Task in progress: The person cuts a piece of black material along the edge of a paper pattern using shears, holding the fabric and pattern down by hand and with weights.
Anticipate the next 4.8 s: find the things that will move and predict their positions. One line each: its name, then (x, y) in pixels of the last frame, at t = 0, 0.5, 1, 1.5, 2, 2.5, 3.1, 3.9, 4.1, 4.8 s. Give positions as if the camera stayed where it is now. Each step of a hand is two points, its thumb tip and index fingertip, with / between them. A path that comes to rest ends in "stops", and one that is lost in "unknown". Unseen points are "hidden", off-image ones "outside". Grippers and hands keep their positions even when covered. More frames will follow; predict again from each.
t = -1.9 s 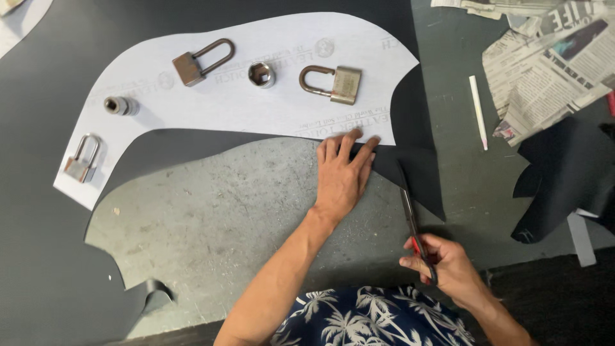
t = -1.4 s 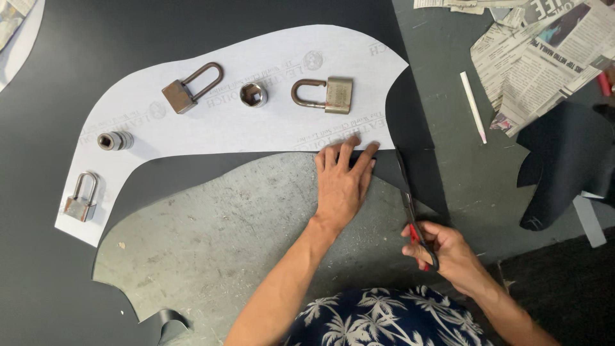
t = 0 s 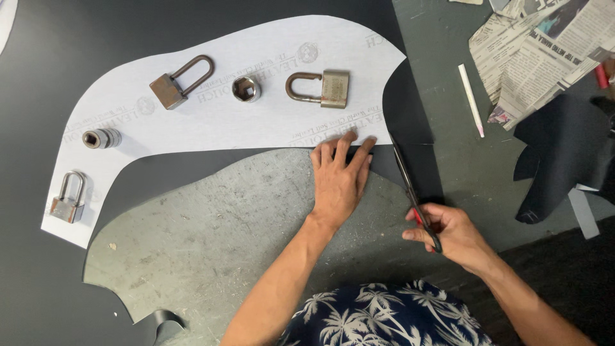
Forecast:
shears with red and black handles: (414, 200) (406, 185) (404, 183) (391, 195) (372, 192) (356, 185) (340, 176) (334, 161) (333, 159) (337, 153)
left hand: (367, 159)/(371, 138) (367, 138)/(371, 118) (390, 87)/(395, 59) (376, 84)/(393, 61) (370, 81)/(393, 60) (364, 79)/(393, 60) (360, 78)/(393, 61) (359, 81)/(399, 60) stops
right hand: (403, 236)/(406, 224) (395, 224)/(399, 213) (386, 216)/(391, 206) (370, 204)/(375, 198) (355, 190)/(360, 189) (341, 174)/(347, 177) (329, 159)/(330, 169) (331, 138)/(333, 159) (330, 137)/(331, 157) (338, 128)/(337, 144)

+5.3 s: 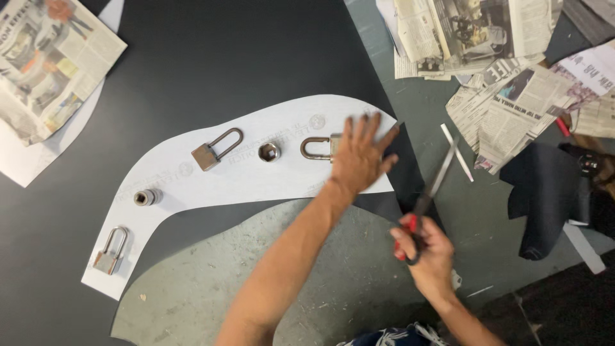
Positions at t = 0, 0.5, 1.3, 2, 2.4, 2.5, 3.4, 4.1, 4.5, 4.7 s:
shears with red and black handles: (424, 202) (515, 217) (466, 202) (466, 204) (459, 205) (458, 205) (426, 206) (390, 207) (376, 208) (372, 209)
left hand: (395, 160)/(398, 128) (492, 312)/(495, 281) (399, 238)/(398, 230) (406, 233)/(395, 236) (408, 234)/(393, 236) (408, 234)/(393, 236) (410, 236)/(393, 236) stops
right hand: (397, 232)/(402, 225) (483, 251)/(488, 240) (496, 230)/(484, 213) (498, 232)/(490, 215) (490, 235)/(483, 215) (490, 234)/(484, 215) (456, 236)/(452, 218) (422, 233)/(419, 218) (408, 234)/(407, 219) (401, 234)/(402, 220)

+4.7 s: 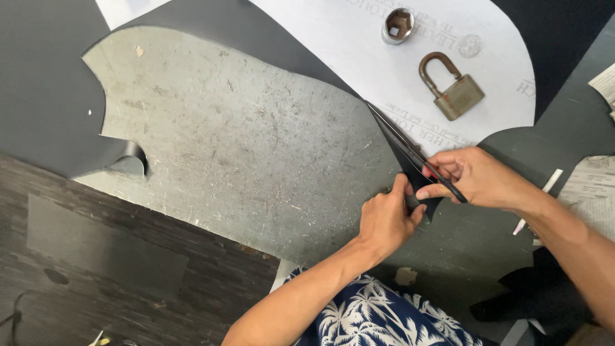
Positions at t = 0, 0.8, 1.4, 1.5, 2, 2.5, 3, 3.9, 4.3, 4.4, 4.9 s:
shears with red and black handles: (416, 152) (386, 121) (368, 106) (369, 107) (378, 101) (379, 91) (362, 78) (351, 60) (343, 38) (346, 34) (340, 5)
long black leather strip: (413, 173) (423, 186) (426, 182) (427, 181) (316, 60) (316, 60) (309, 52) (314, 58) (314, 59) (315, 54) (308, 43)
left hand: (424, 208)/(407, 190) (423, 211)/(408, 191) (424, 211)/(410, 192) (423, 210)/(410, 192) (314, 117)/(318, 108) (293, 48)/outside (297, 52)/outside (305, 64)/(284, 32) (303, 62)/(289, 51) (301, 59)/(286, 51) (295, 50)/(282, 43)
right hand: (421, 197)/(430, 187) (392, 170)/(403, 160) (372, 156)/(383, 145) (369, 156)/(380, 143) (376, 146)/(391, 134) (377, 138)/(391, 122) (364, 127)/(379, 110) (354, 104)/(370, 91) (358, 82)/(370, 64) (363, 77)/(376, 57) (366, 38)/(369, 18)

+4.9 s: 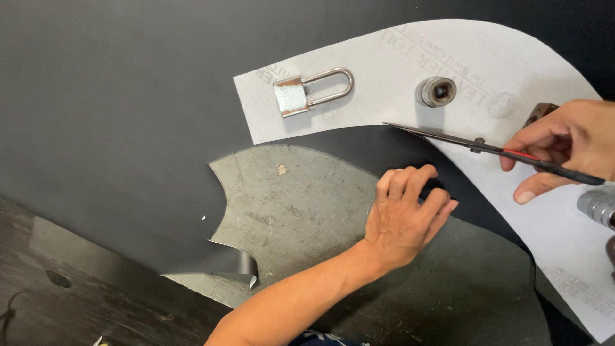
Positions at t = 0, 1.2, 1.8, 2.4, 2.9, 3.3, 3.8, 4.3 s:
shears with red and black handles: (481, 147) (452, 115) (430, 112) (416, 114) (392, 119) (378, 121) (368, 122) (435, 187)
long black leather strip: (452, 187) (450, 168) (449, 164) (445, 153) (441, 150) (462, 170) (470, 170) (453, 151)
left hand: (454, 207)/(443, 199) (457, 203)/(444, 190) (454, 204)/(450, 193) (451, 203)/(455, 196) (454, 203)/(456, 197) (454, 205)/(458, 194) (467, 208)/(466, 196) (469, 215)/(476, 192)
right hand: (516, 199)/(511, 170) (504, 162)/(495, 128) (488, 163)/(482, 122) (471, 164)/(466, 121) (445, 164)/(444, 125) (428, 157)/(424, 126) (430, 134)/(414, 124) (461, 245)/(469, 221)

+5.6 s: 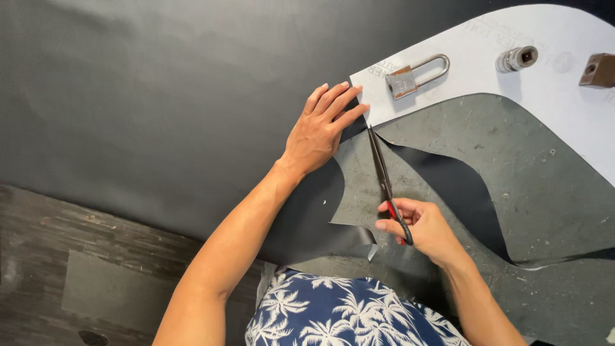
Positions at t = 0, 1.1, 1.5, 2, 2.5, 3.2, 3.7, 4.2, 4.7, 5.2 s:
shears with red and black handles: (385, 185) (383, 177) (385, 178) (385, 177) (382, 171) (375, 170) (368, 167) (441, 265) (487, 303) (383, 239)
large black leather sheet: (183, 82) (183, 82) (183, 82) (183, 82) (183, 82) (183, 82) (183, 82) (183, 82) (183, 82) outside
long black leather strip: (463, 192) (463, 192) (463, 192) (463, 192) (463, 192) (463, 192) (463, 192) (485, 247) (526, 301) (526, 301)
left hand: (341, 121)/(363, 103) (339, 122)/(361, 105) (340, 123)/(361, 103) (339, 122)/(362, 103) (336, 117)/(362, 93) (331, 104)/(361, 105) (334, 107)/(363, 108) (399, 206)/(411, 173) (349, 264)/(376, 237) (228, 134)/(237, 124)
right hand: (379, 227)/(380, 215) (376, 220)/(382, 208) (376, 220)/(382, 208) (377, 221)/(383, 209) (374, 214)/(380, 203) (364, 211)/(371, 202) (355, 205)/(363, 197) (410, 284)/(417, 276) (440, 314)/(449, 304) (347, 259)/(353, 249)

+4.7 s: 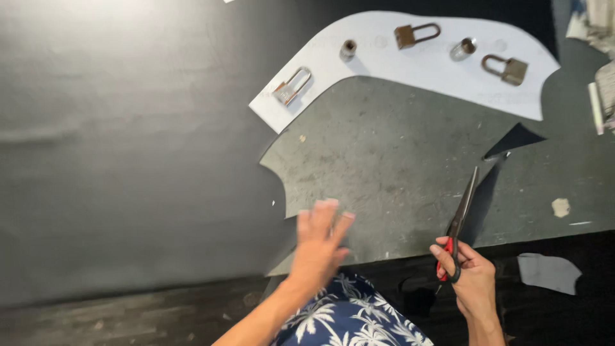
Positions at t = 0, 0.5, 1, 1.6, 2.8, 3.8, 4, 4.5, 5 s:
shears with red and black handles: (458, 221) (353, 219) (215, 214) (194, 185) (194, 179) (195, 176) (194, 174) (196, 170) (198, 167)
large black leather sheet: (154, 111) (93, 124) (32, 60) (80, 65) stops
left hand: (343, 255)/(346, 220) (193, 204)/(195, 193) (156, 135)/(157, 108) (209, 138)/(223, 133) (207, 133)/(219, 126) stops
right hand: (434, 252)/(437, 241) (335, 250)/(338, 241) (189, 236)/(195, 234) (160, 195)/(169, 197) (157, 188)/(169, 194) (158, 182)/(169, 190) (158, 180)/(169, 188) (160, 175)/(169, 184) (161, 170)/(171, 178)

